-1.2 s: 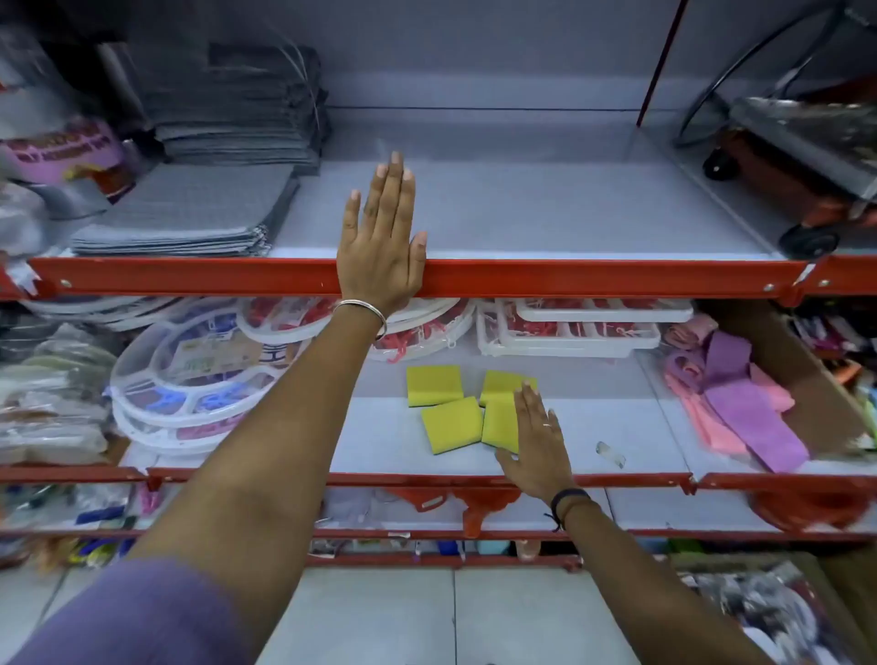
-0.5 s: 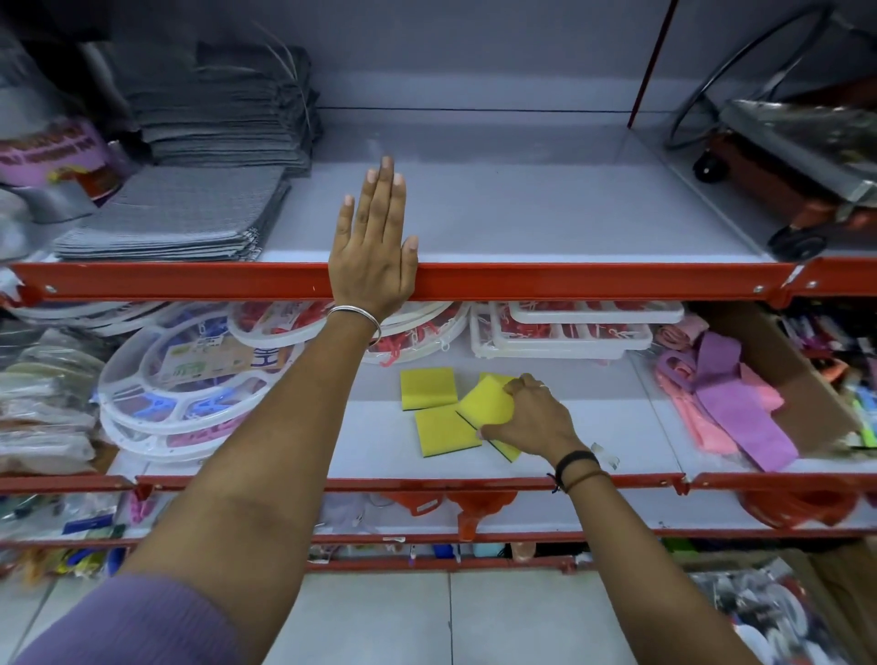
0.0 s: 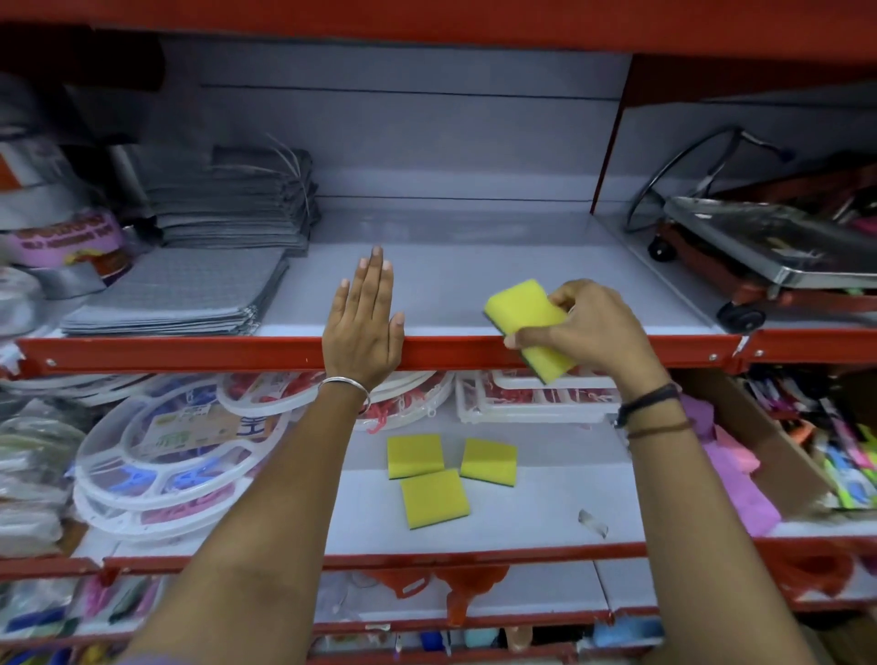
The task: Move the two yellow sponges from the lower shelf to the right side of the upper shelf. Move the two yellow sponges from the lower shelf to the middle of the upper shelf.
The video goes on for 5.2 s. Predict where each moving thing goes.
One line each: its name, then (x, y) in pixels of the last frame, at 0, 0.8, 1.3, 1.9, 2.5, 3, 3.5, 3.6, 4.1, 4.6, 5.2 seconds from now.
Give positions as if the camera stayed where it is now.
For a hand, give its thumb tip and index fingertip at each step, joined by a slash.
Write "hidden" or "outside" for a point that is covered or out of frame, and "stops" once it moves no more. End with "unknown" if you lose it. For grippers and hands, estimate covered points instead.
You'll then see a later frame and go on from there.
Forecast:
yellow sponge: (532, 328) (552, 302) (560, 305) stops
yellow sponge: (489, 461) (489, 461) (489, 461) (497, 451) (515, 292) (493, 307) stops
yellow sponge: (434, 498) (434, 498) (434, 498) (434, 498) (434, 498) (434, 498) (434, 498) (434, 498) (433, 506) (484, 398) (433, 296)
right hand: (505, 339)/(546, 307) (525, 300)/(574, 288) (479, 470)/(496, 424) (483, 455)/(514, 449) (488, 285)/(547, 290) (469, 285)/(515, 284) (434, 453)/(445, 438) (433, 495)/(443, 459) (430, 524)/(449, 484) (472, 403)/(515, 398) (411, 284)/(454, 282)

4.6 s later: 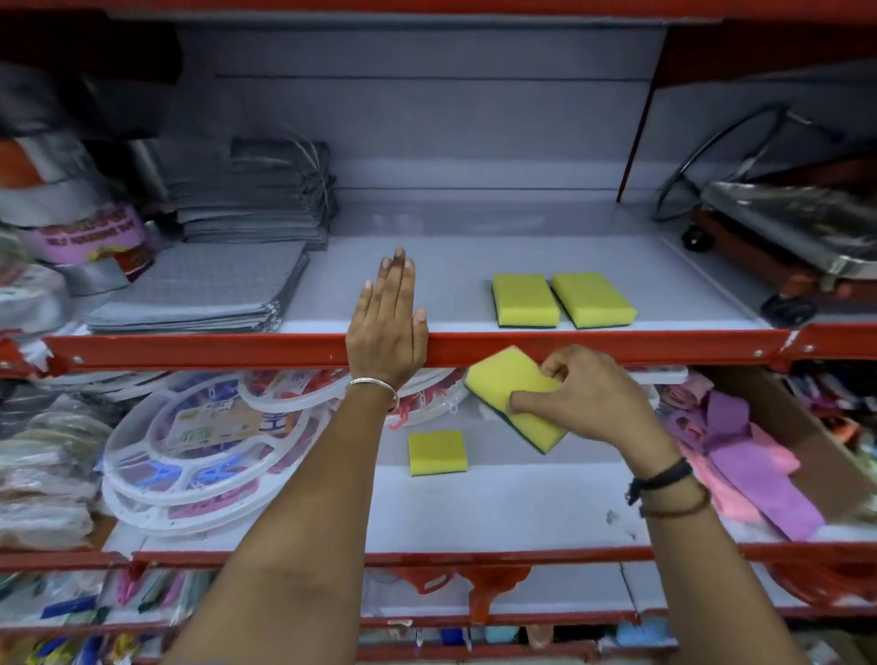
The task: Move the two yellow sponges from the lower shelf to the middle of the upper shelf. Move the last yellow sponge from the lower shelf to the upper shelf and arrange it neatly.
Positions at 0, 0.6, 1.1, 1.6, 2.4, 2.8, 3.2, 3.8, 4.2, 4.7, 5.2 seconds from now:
yellow sponge: (525, 299) (525, 299) (525, 299) (525, 299) (525, 299) (525, 299) (525, 299) (525, 299) (520, 301) (501, 308) (515, 305)
yellow sponge: (517, 396) (459, 290) (446, 297) (446, 297) (446, 297) (446, 297) (446, 297) (446, 297) (438, 306) (447, 312) (435, 309)
yellow sponge: (437, 451) (437, 451) (437, 451) (437, 451) (454, 474) (538, 368) (645, 259) (660, 292) stops
left hand: (416, 308)/(402, 263) (416, 308)/(404, 265) (416, 306)/(403, 265) (416, 306)/(402, 262) (415, 306)/(402, 264) (416, 308)/(403, 268) (416, 307)/(403, 267) (428, 289)/(414, 260) (443, 300)/(441, 279) (450, 320)/(444, 298) (526, 274)/(510, 256)
right hand: (506, 402)/(550, 396) (437, 277)/(480, 275) (441, 267)/(488, 278) (444, 469)/(452, 454) (443, 483)/(476, 457) (522, 371)/(569, 352) (619, 256)/(663, 267) (579, 251)/(609, 239) (508, 305)/(507, 280) (489, 321)/(487, 293) (597, 264)/(600, 248)

